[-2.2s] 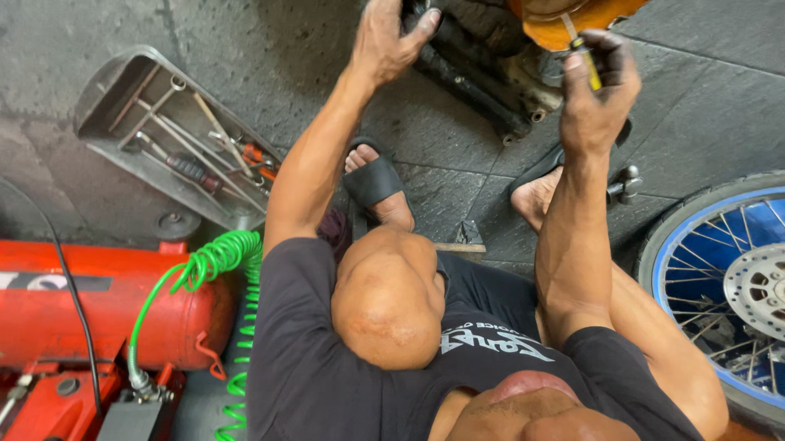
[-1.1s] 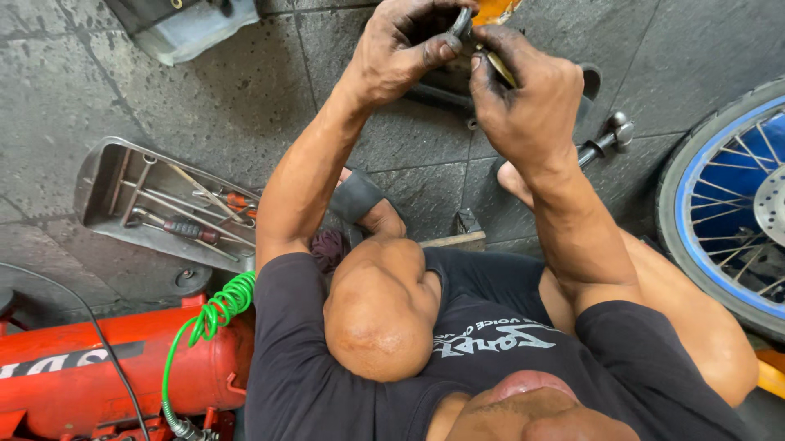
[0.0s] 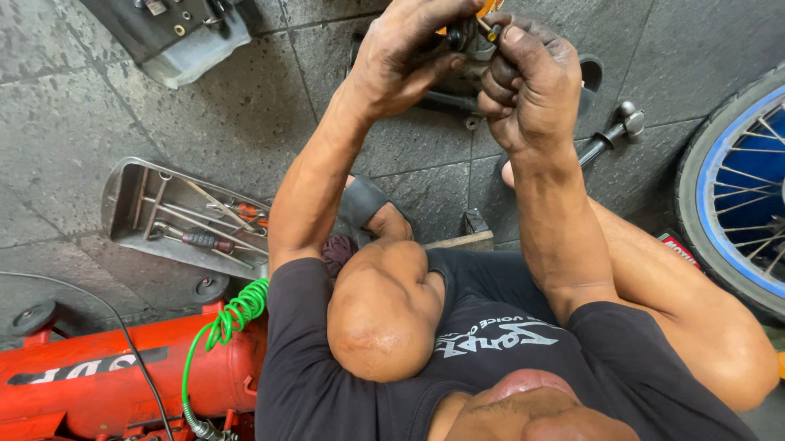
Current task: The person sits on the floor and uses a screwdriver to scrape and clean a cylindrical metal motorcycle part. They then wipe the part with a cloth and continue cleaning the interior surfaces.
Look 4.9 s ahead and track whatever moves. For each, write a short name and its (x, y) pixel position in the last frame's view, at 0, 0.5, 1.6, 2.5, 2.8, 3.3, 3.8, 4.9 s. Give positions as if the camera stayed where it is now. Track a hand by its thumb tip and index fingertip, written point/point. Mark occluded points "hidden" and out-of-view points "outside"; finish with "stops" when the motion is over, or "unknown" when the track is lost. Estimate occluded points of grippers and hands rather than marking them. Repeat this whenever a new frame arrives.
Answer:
small yellow and black screwdriver: (492, 33) (509, 31) (485, 28) (466, 80) (488, 56) (498, 59) (482, 63) (490, 72)
black rubber seal ring: (459, 34) hidden (446, 21) (437, 44) (436, 44) (422, 36) (426, 43) (432, 31)
right hand: (515, 31)/(493, 25) (498, 30)/(496, 9) (477, 36)/(478, 6) (462, 79)/(454, 56) (477, 65)/(474, 36) (484, 67)/(477, 43) (476, 72)/(468, 49) (479, 78)/(477, 56)

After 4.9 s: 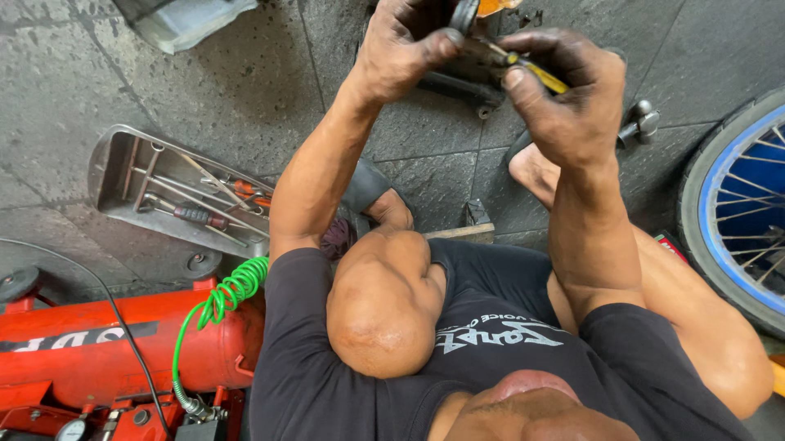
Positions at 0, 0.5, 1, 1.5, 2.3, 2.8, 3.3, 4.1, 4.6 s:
small yellow and black screwdriver: (525, 66) (550, 30) (511, 36) (510, 55) (498, 64) (523, 34) (529, 34) (525, 31) (496, 26)
black rubber seal ring: (464, 15) (488, 24) (487, 28) (467, 22) (445, 15) (461, 27) hidden hidden hidden
left hand: (461, 51)/(476, 7) (486, 55)/outside (480, 64)/outside (443, 49)/outside (432, 42)/outside (473, 69)/outside (472, 53)/outside unknown
right hand: (512, 72)/(512, 48) (537, 41)/(547, 12) (491, 40)/(506, 13) (499, 56)/(498, 36) (489, 64)/(488, 50) (517, 40)/(531, 21) (508, 30)/(521, 16) (545, 8)/(531, 3) (505, 11)/(499, 4)

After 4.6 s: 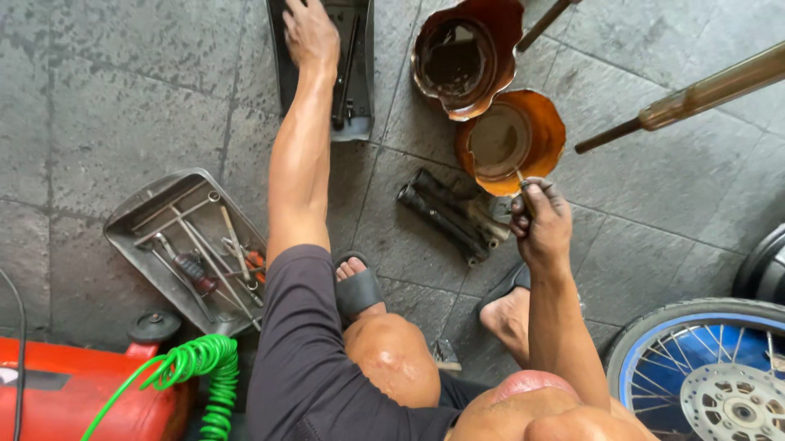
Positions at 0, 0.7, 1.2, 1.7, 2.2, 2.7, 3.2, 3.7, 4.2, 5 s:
small yellow and black screwdriver: (525, 194) (602, 264) (629, 249) (617, 262) (618, 255) (617, 242) (603, 217) (584, 213) (580, 208) (572, 226)
black rubber seal ring: hidden (535, 200) (595, 226) (606, 223) (605, 227) (579, 217) (555, 194) (562, 207) (560, 210) (549, 206)
left hand: (322, 7)/outside (524, 208)/(540, 180) (586, 242)/(594, 199) (593, 234)/(606, 204) (587, 243)/(610, 201) (561, 239)/(615, 213) (547, 209)/(568, 163) (545, 221)/(572, 185) (550, 228)/(571, 188) (542, 226)/(553, 189)
right hand: (532, 188)/(528, 184) (594, 270)/(606, 253) (615, 251)/(641, 239) (604, 255)/(622, 246) (613, 249)/(621, 241) (610, 238)/(615, 230) (598, 223)/(604, 210) (570, 216)/(568, 219) (571, 214)/(563, 219) (570, 232)/(575, 226)

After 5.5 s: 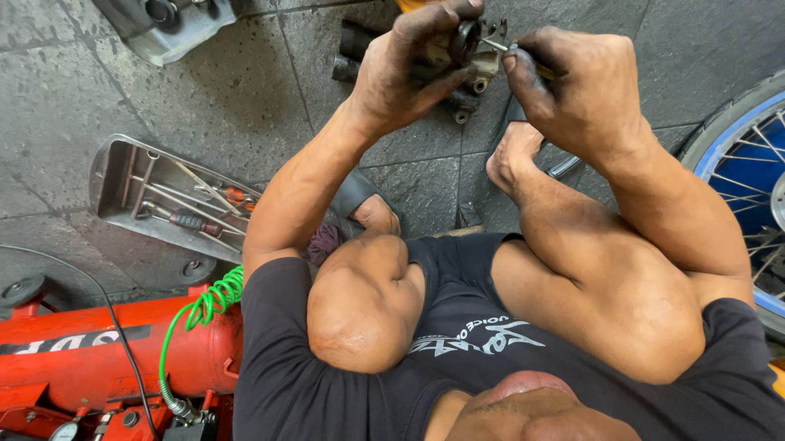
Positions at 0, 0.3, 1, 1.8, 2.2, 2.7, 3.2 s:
small yellow and black screwdriver: (521, 56) (514, 53) (516, 41) (521, 34) (520, 26) (518, 27) (530, 23)
black rubber seal ring: (464, 43) (467, 48) (448, 23) (436, 8) (435, 8) hidden hidden
left hand: (467, 75)/(445, 18) (468, 79)/(454, 26) (460, 48)/outside (451, 39)/outside (450, 35)/outside (426, 35)/outside (403, 62)/outside
right hand: (516, 57)/(524, 55) (512, 63)/(519, 55) (516, 46)/(524, 46) (538, 3)/(517, 54) (513, 36)/(521, 34) (516, 43)/(527, 22) (523, 35)/(532, 18)

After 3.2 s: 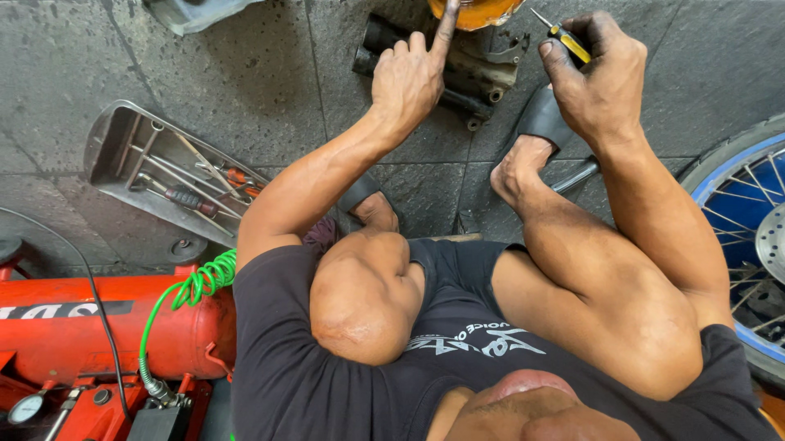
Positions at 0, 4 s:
black and silver fork tube with bracket: (451, 59) (446, 85)
left hand: (427, 63)/(450, 2) (401, 93)/(387, 58)
right hand: (555, 49)/(565, 34) (559, 60)/(568, 50)

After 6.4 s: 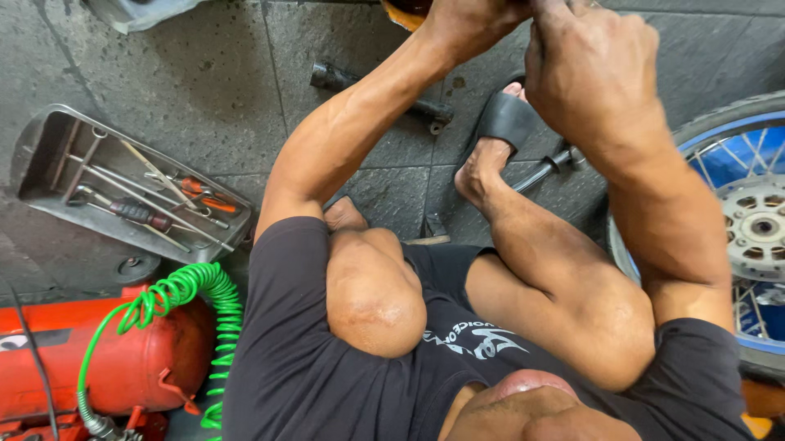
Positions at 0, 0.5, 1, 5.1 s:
black and silver fork tube with bracket: hidden outside (532, 13) outside
right hand: (550, 32)/(544, 16) (540, 35)/outside (574, 52)/(568, 24) unknown

